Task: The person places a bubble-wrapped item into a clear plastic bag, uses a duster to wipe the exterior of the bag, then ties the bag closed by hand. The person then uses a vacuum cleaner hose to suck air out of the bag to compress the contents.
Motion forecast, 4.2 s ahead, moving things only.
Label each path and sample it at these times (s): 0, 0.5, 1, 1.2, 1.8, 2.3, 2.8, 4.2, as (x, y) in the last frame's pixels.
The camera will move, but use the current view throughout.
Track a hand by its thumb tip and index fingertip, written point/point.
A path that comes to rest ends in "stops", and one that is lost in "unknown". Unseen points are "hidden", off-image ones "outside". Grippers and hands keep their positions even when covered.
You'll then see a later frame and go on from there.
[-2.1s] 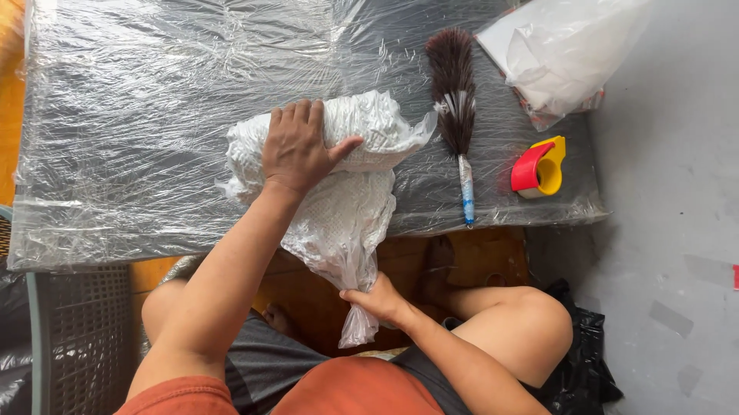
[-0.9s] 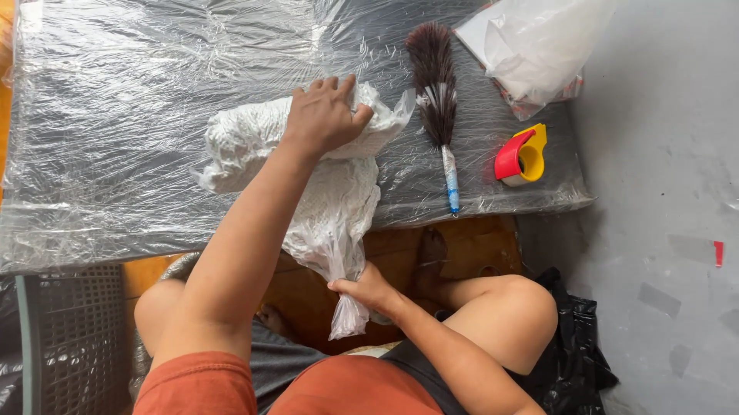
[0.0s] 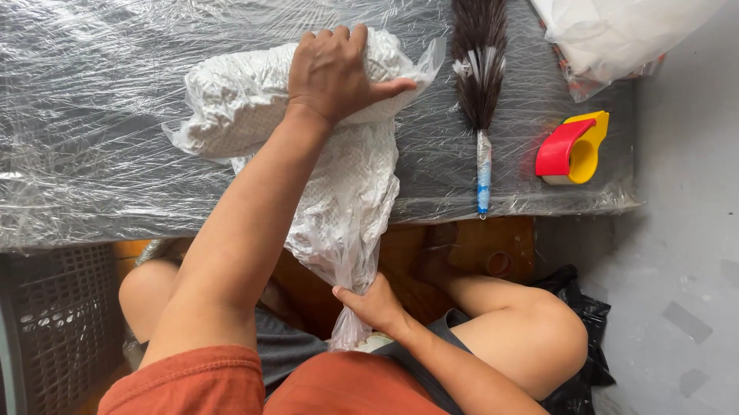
white padded item in a clear plastic bag: (333, 144) (339, 141) (332, 127) (329, 125) (322, 130) (320, 125) (319, 129) (330, 133)
left hand: (415, 89)/(351, 57) (417, 60)/(365, 31) (385, 84)/(359, 23) (386, 70)/(355, 8) (328, 113)/(304, 7) (327, 82)/(280, 20) (311, 99)/(276, 23) (379, 88)/outside

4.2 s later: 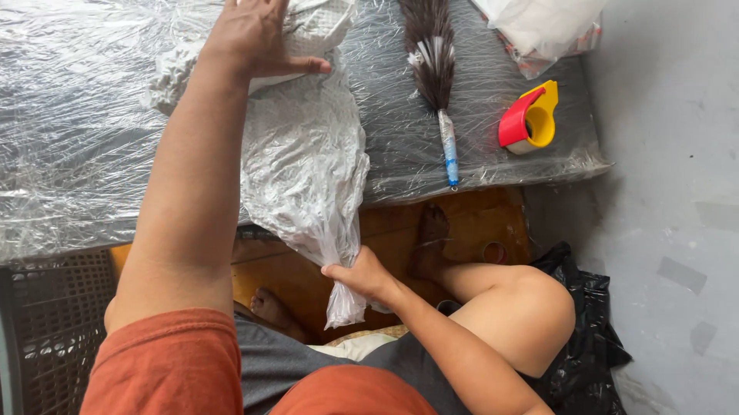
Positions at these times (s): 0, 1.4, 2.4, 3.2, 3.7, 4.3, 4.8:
white padded item in a clear plastic bag: (294, 115) (295, 140) (314, 175) (313, 185) (309, 160) (290, 120) (296, 127)
left hand: (332, 69)/outside (310, 79)/(282, 23) (356, 169)/(309, 118) (347, 187)/(319, 148) (340, 139)/(289, 63) (318, 57)/(270, 42) unknown
right hand: (324, 269)/(328, 258) (325, 273)/(328, 255) (317, 276)/(326, 270) (310, 272)/(321, 268) (316, 273)/(324, 272) (314, 273)/(319, 268) (305, 269)/(312, 267)

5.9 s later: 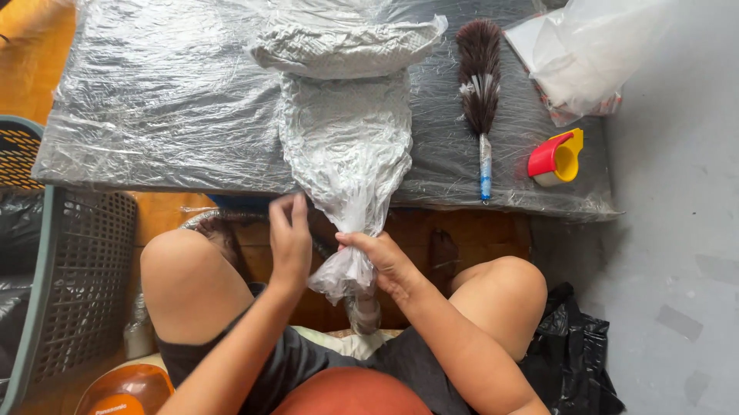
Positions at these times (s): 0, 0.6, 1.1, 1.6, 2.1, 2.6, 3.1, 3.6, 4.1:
vacuum hose with grey nozzle: (364, 311) (348, 317) (337, 294) (328, 281) (329, 279) (328, 279) stops
left hand: (308, 195)/(305, 195) (306, 269)/(361, 281) (305, 292)/(337, 272) (338, 293)/(321, 267) (345, 298)/(338, 300) (345, 304)/(338, 305) (344, 312)/(336, 312) (342, 317)/(331, 322) (340, 322)/(331, 327)
right hand: (337, 242)/(341, 240) (319, 229)/(316, 239) (320, 201)/(309, 219) (318, 195)/(307, 208) (323, 190)/(304, 203) (324, 185)/(314, 188) (318, 181)/(300, 202) (326, 190)/(305, 199) (324, 190)/(298, 205)

